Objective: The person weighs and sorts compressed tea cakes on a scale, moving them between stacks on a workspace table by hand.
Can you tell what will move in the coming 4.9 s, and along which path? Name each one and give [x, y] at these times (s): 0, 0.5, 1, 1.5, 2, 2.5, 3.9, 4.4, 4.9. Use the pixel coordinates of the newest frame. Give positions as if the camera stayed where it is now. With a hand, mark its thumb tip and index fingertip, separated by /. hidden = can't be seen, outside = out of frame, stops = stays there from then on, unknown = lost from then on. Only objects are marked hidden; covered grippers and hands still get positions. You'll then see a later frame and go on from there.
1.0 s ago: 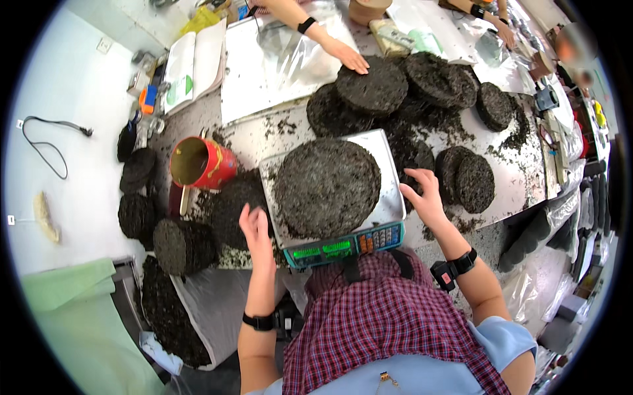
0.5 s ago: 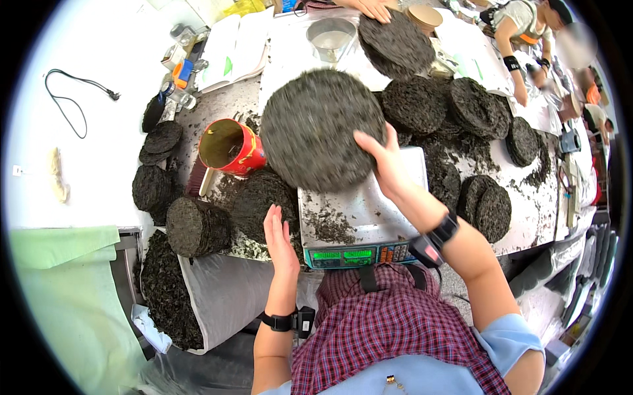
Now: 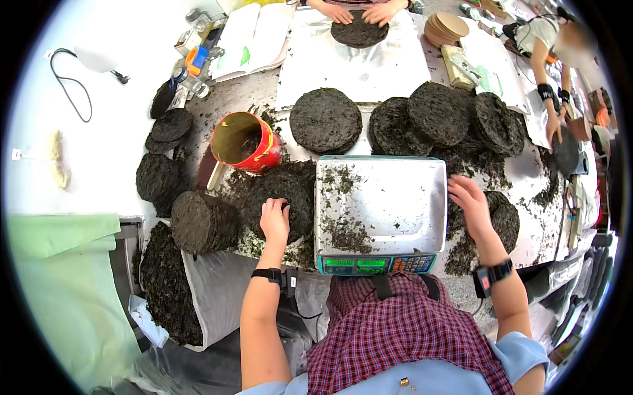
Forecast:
round dark tea cake: [500, 222] [500, 222] [505, 222] [414, 219] [415, 229] stops
stack of dark tea cakes: [487, 218] [487, 218] [487, 218] [495, 222] [462, 204] [381, 233] [487, 221] [479, 230] [482, 233]
round dark tea cake: [280, 202] [280, 202] [280, 202] [280, 202] [280, 202] [280, 202] [275, 204] [276, 203] [390, 220]
left hand: [286, 207]/[284, 204] [224, 165]/[221, 160] [373, 214]/[372, 181] [404, 248]/[411, 228] [443, 258]/[424, 205] [367, 262]/[339, 222] [271, 221]/[247, 221] [268, 216]/[239, 215] [378, 270]/[389, 249]
right hand: [457, 187]/[453, 178] [502, 253]/[502, 254] [497, 238]/[505, 235] [476, 242]/[492, 224] [457, 263]/[478, 238] [408, 261]/[418, 229] [495, 231]/[494, 229] [483, 241]/[493, 240] [479, 226]/[481, 222]

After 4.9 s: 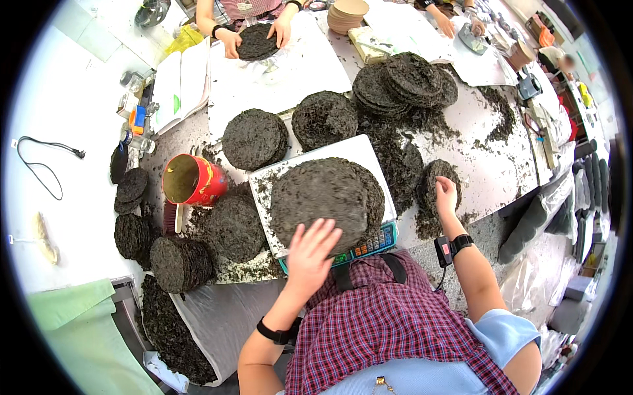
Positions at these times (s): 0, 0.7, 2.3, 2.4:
round dark tea cake: [318, 204] [346, 202] [328, 195] [328, 195]
left hand: [329, 255]/[329, 231] [314, 219]/[294, 203] [329, 230]/[321, 202] [323, 228]/[314, 200]
right hand: [438, 184]/[438, 179] [378, 204]/[391, 188] [400, 206]/[400, 198] [403, 210]/[401, 203]

